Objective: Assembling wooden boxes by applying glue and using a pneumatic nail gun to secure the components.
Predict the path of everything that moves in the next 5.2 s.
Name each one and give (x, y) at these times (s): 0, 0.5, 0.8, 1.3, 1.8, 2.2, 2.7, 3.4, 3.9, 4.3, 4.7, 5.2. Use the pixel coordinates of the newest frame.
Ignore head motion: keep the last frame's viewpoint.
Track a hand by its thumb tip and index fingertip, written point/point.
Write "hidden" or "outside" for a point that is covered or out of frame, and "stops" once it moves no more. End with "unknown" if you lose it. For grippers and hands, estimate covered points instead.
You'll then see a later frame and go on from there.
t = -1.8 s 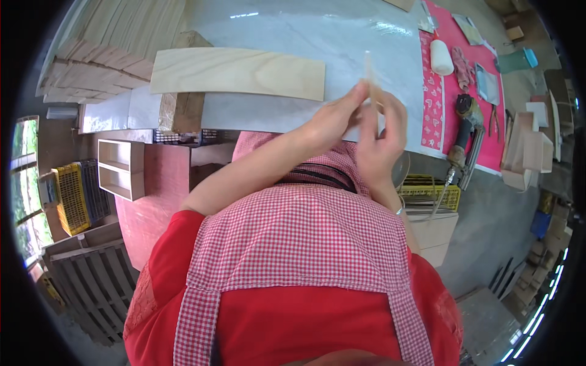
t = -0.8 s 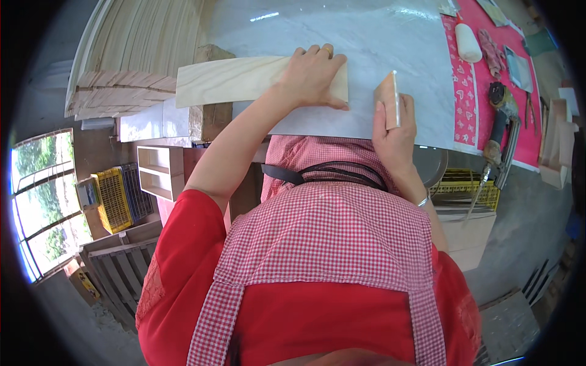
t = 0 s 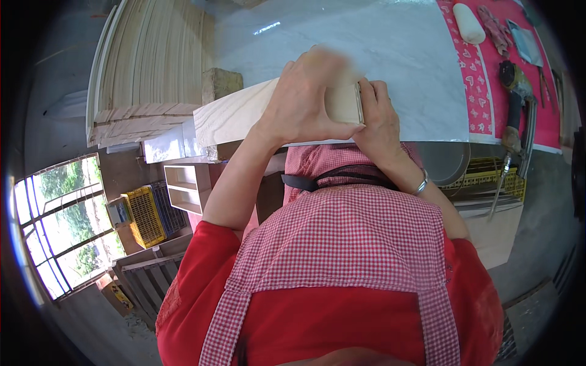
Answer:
right hand: (351, 113)/(360, 76) (352, 112)/(359, 76) (351, 111)/(360, 76) (350, 114)/(360, 75) (360, 120)/(358, 79) (353, 122)/(355, 73) (348, 72)/(340, 82) (347, 74)/(341, 88) (357, 122)/(340, 74) (357, 124)/(358, 75) (351, 127)/(355, 75) (363, 175)/(363, 115)

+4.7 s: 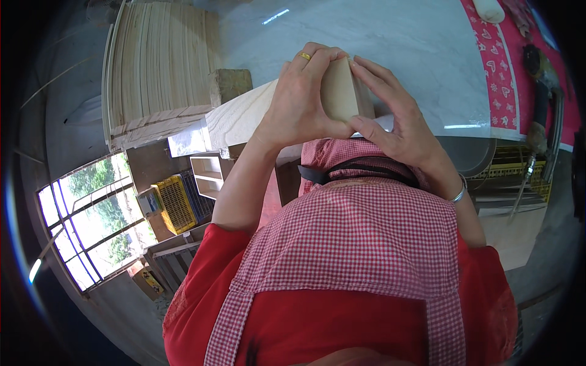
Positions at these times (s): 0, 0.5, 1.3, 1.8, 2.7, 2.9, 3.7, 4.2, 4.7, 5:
long wooden board: (266, 106) (265, 105) (277, 100) (276, 94) (277, 100) (279, 98) (285, 94) (285, 95) (285, 94) (287, 107)
small wooden end panel: (363, 93) (361, 84) (363, 103) (364, 115) (356, 119) (359, 118) hidden hidden hidden hidden
pneumatic nail gun: (541, 80) (541, 80) (542, 75) (539, 61) (451, 83) (448, 83) (419, 23) (403, 12) (440, 14) (544, 79)
left hand: (350, 119)/(342, 56) (357, 119)/(345, 54) (370, 108)/(355, 49) (373, 105)/(349, 42) (366, 110)/(343, 54) (367, 107)/(346, 56) (382, 106)/(348, 57) (382, 107)/(350, 58) (385, 109)/(350, 51) (316, 93)/(301, 81)
right hand: (354, 124)/(355, 66) (366, 176)/(365, 111) (535, 99)/(555, 95) (537, 102)/(545, 100) (475, 135)/(476, 77) (477, 132)/(477, 72) (457, 79)/(458, 28) (450, 53)/(445, 17) (466, 54)/(468, 22) (547, 111)/(554, 80)

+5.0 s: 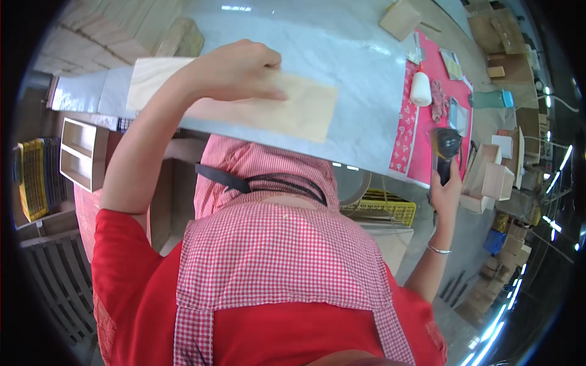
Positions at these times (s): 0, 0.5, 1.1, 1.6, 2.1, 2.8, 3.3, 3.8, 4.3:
long wooden board: (233, 99) (311, 39) (270, 100) (281, 88) (281, 88) (270, 91) (273, 86) (275, 81) (274, 80)
small wooden end panel: hidden hidden (394, 17) (418, 78) (383, 96) (379, 135) (352, 122) stops
pneumatic nail gun: (445, 149) (436, 151) (434, 155) stops
left hand: (281, 99)/(261, 81) (287, 25)/(286, 29) (230, 119)/(235, 116) (306, 144)/(307, 127) (369, 110)/(371, 95) (331, 139)/(347, 101) (339, 147)/(367, 97) stops
right hand: (436, 168)/(451, 151) (427, 154)/(446, 146) (378, 17)/(412, 33) (434, 91)/(405, 59) (382, 117)/(404, 99) (364, 153)/(393, 118) (342, 147)/(363, 99) stops

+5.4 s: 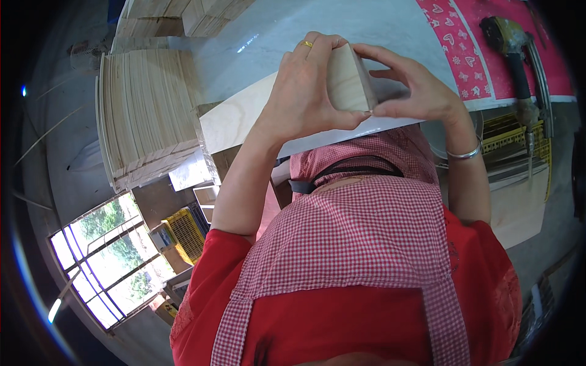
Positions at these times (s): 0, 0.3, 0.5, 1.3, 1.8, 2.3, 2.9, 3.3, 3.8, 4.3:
long wooden board: (264, 105) (264, 105) (264, 104) (265, 104) (265, 105) (265, 102) (271, 103) (274, 96) (274, 86) (277, 86)
small wooden end panel: (365, 79) (366, 75) (367, 73) (372, 72) (374, 73) (365, 73) (357, 98) (354, 110) (350, 121) (350, 121)
pneumatic nail gun: (511, 48) (511, 48) (511, 48) (511, 48) (511, 48) (511, 48) (511, 48) (514, 40) (494, 58) (447, 75)
left hand: (360, 113)/(344, 46) (360, 114)/(345, 47) (361, 114)/(345, 47) (357, 115)/(343, 48) (356, 117)/(344, 48) (360, 112)/(346, 46) (367, 102)/(346, 40) (375, 94)/(353, 34) (380, 93)/(357, 34) (382, 94)/(359, 39)
right hand: (378, 113)/(355, 49) (371, 107)/(351, 48) (370, 108)/(351, 49) (351, 53)/(343, 62) (353, 55)/(342, 63) (369, 110)/(347, 53) (442, 54)/(453, 21) (513, 70)/(529, 52) (507, 85)/(514, 67) (463, 125)/(462, 79)

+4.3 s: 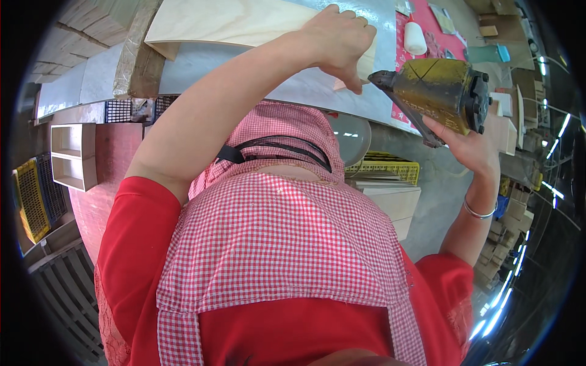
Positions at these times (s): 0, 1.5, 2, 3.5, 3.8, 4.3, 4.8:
long wooden board: (264, 22) (268, 12) (288, 27) (281, 51) (277, 38) stops
small wooden end panel: (165, 50) (178, 22) hidden (197, 26) (183, 17) stops
small wooden end panel: (339, 85) hidden (377, 31) hidden (380, 46) stops
pneumatic nail gun: (438, 93) (434, 47) (450, 97) (436, 93) stops
white glue bottle with red nozzle: (415, 38) (415, 38) (415, 38) (310, 26) (271, 21) (278, 2) outside
left hand: (350, 83)/(361, 39) (354, 90)/(348, 37) (303, 41)/(293, 23) (319, 61)/(320, 35) (329, 71)/(321, 33) (330, 71)/(322, 28) (326, 71)/(317, 35)
right hand: (425, 123)/(431, 100) (430, 71)/(437, 52) (441, 116)/(454, 101) (323, 39)/(353, 9) (285, 36)/outside (282, 19)/outside outside

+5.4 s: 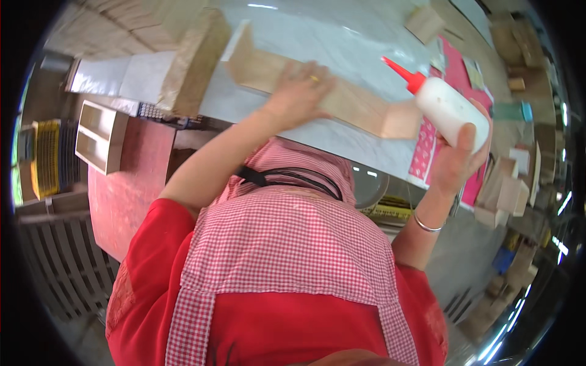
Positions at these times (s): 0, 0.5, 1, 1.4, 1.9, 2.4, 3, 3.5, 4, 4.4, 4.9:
white glue bottle with red nozzle: (451, 112) (455, 166) (463, 139) (467, 153) (455, 104) (438, 88) (446, 92) stops
long wooden board: hidden hidden hidden hidden hidden hidden hidden hidden outside (349, 9) (335, 25)
left hand: (327, 115)/(333, 80) (305, 107)/(312, 71) unknown
right hand: (463, 122)/(466, 103) (457, 169)/(471, 153) (454, 136)/(472, 128) (459, 150)/(473, 139) (445, 102)/(456, 110) (440, 96)/(448, 98) (453, 111)/(460, 110) (455, 106)/(462, 102) (462, 80)/(434, 63) (446, 93)/(443, 78) (440, 100)/(441, 87)

